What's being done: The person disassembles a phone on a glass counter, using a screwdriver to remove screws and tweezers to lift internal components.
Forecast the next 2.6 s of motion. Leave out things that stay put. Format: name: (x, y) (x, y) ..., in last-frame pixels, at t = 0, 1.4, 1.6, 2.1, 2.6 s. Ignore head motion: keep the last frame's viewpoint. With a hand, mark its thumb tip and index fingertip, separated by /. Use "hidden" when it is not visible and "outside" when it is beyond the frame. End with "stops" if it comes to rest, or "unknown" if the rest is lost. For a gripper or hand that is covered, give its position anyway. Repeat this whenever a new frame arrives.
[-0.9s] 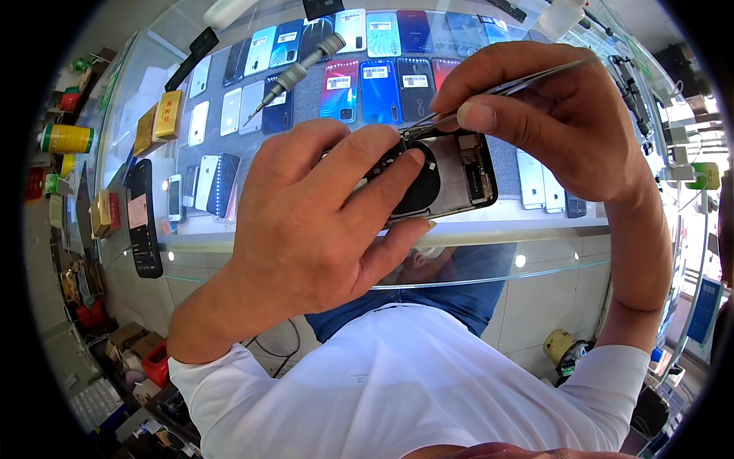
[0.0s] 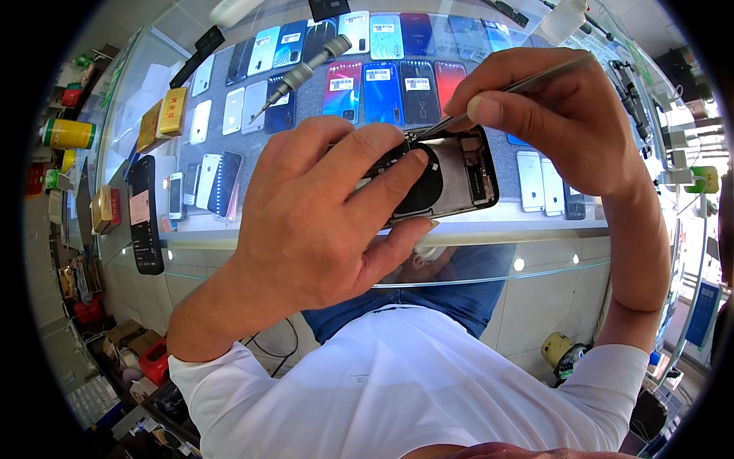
metal tweezers: (505, 92) (526, 133) stops
left hand: (397, 223)/(417, 158) (378, 154)/(385, 138) unknown
right hand: (478, 105)/(461, 108) (505, 156)/(467, 122) (494, 158)/(462, 124) (502, 155)/(471, 119) (496, 159)/(468, 124)

